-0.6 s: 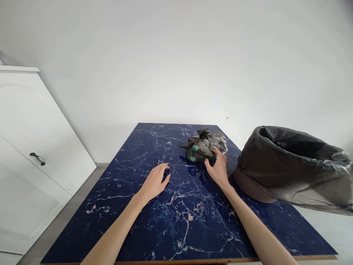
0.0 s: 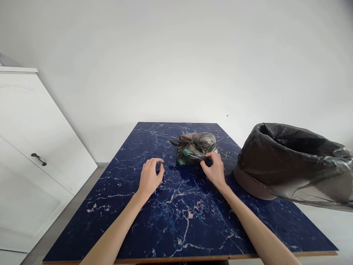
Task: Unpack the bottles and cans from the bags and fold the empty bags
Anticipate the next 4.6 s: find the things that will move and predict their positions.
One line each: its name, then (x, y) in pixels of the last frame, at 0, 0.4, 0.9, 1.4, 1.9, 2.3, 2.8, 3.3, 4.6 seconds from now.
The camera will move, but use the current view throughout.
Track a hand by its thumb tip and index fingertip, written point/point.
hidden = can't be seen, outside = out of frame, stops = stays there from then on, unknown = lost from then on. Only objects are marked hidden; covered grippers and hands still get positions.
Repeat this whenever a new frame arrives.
black plastic bag: (195, 149) (185, 155) (181, 153) (176, 160) (175, 161) (176, 160) (179, 162) (176, 157) (172, 153)
left hand: (162, 165)/(164, 163) (155, 159)/(154, 155) (170, 170)/(171, 162) (170, 168)/(169, 160) (152, 160)/(152, 161) (165, 165)/(161, 154) (156, 160)/(156, 162) (150, 159)/(140, 154) (157, 164)/(158, 165)
right hand: (204, 161)/(206, 160) (208, 157)/(210, 153) (187, 167)/(187, 159) (185, 170)/(185, 168) (198, 159)/(199, 160) (191, 166)/(192, 155) (203, 155)/(202, 157) (201, 161)/(209, 151) (185, 171)/(184, 166)

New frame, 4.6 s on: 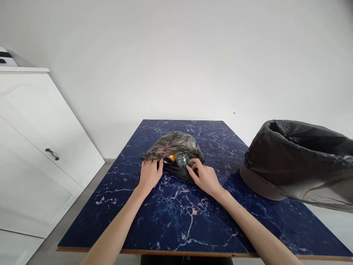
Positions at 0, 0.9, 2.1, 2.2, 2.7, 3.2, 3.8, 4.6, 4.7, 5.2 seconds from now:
black plastic bag: (175, 149) (177, 151) (173, 157) (173, 157) (174, 157) (175, 159) (177, 157) (177, 158) stops
water bottle with teal cap: (181, 159) (173, 160) (105, 173) (113, 169) (118, 154) (122, 146) stops
water bottle with teal cap: hidden (189, 160) (189, 160) (189, 160) (189, 160) (189, 160) (189, 160) (177, 167) (175, 167) (169, 163)
left hand: (161, 160)/(162, 161) (176, 164)/(171, 168) (95, 169)/(89, 161) (106, 157)/(101, 151) (129, 151)/(109, 146) (133, 152)/(119, 148) (169, 180)/(173, 177) (173, 181)/(176, 176) (171, 175)/(170, 167) (164, 166)/(162, 162)
right hand: (188, 168)/(188, 163) (180, 189)/(173, 188) (182, 179)/(183, 185) (182, 179)/(183, 185) (182, 179)/(182, 185) (185, 174)/(184, 179) (188, 170)/(191, 176) (185, 177)/(181, 166) (184, 177)/(180, 163) (182, 179)/(179, 163)

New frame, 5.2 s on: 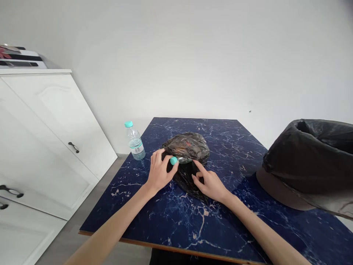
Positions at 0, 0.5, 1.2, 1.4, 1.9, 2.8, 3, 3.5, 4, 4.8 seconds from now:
black plastic bag: (186, 156) (186, 160) (184, 159) (184, 159) (187, 160) (184, 174) (187, 180) (192, 182) (192, 183) (196, 177)
water bottle with teal cap: (181, 160) (143, 154) (126, 153) (133, 149) stops
orange soda can: hidden hidden hidden hidden (186, 151) (192, 161) (191, 163) (124, 174) (119, 175) (150, 174)
left hand: (175, 162)/(173, 159) (118, 144)/(122, 140) (126, 143)/(110, 133) (137, 152)/(128, 143) (184, 155)/(178, 147) (182, 168)/(180, 152) (173, 169)/(169, 152) (122, 173)/(104, 159) (122, 171)/(96, 160) (191, 162)/(191, 147)
right hand: (194, 177)/(191, 160) (197, 173)/(196, 158) (197, 173)/(195, 159) (197, 173)/(195, 159) (199, 171)/(197, 154) (208, 158)/(208, 162) (221, 152)/(218, 156) (226, 151)/(223, 156) stops

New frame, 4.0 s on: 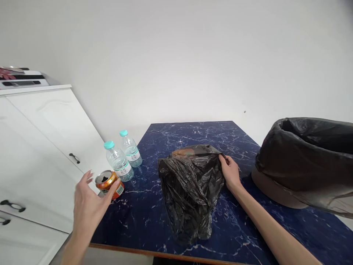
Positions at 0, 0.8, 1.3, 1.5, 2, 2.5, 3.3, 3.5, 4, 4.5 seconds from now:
black plastic bag: (189, 188) (192, 182) (194, 189) (201, 193) (205, 192) (204, 194) (203, 194) (204, 194) (198, 200) (188, 209)
orange soda can: (182, 153) (182, 154) (182, 160) (184, 162) (162, 167) (147, 161) (145, 164) (143, 159) stops
left hand: (118, 180)/(93, 171) (186, 167)/(185, 152) (180, 164)/(181, 154) (182, 169)/(180, 157) (157, 181)/(152, 160) (146, 165)/(145, 152) (145, 164)/(150, 154) (164, 165)/(160, 165) (177, 167)/(173, 169) (165, 191)/(160, 163)
right hand: (219, 154)/(218, 159) (218, 153)/(216, 158) (223, 150)/(221, 155) (226, 150)/(224, 156) (231, 150)/(229, 155) (230, 151)/(228, 157) (227, 151)/(225, 157) (226, 151)/(225, 157) (226, 169)/(227, 174) (223, 194)/(218, 176)

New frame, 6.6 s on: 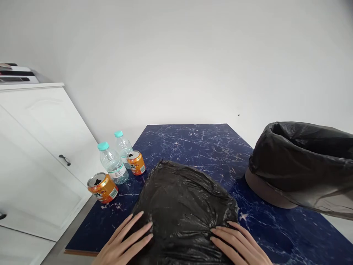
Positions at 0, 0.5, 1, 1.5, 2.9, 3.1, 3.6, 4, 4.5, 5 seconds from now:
black plastic bag: (187, 209) (191, 211) (197, 209) (192, 205) (195, 223) (217, 215) (222, 207) (222, 195) (218, 160) (228, 149)

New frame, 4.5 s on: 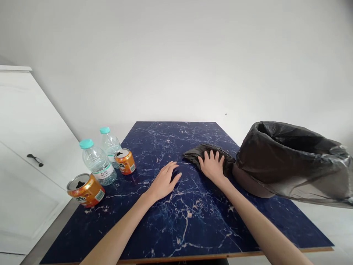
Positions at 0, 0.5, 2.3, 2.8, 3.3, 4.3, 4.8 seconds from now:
black plastic bag: (208, 157) (217, 147) (241, 151) stops
water bottle with teal cap: (111, 145) (111, 145) (111, 145) (111, 145) (111, 145) (149, 79) (217, 115)
trash bin with black liner: (286, 160) (286, 160) (190, 158) (193, 158) (196, 158) stops
left hand: (181, 174)/(181, 166) (181, 175)/(181, 173) (153, 155)/(164, 153) (151, 171)/(154, 165) (98, 138)/(81, 126) (137, 71)/(123, 51) (209, 92)/(207, 81)
right hand: (199, 159)/(205, 153) (201, 147)/(205, 144) (205, 158)/(200, 138) unknown

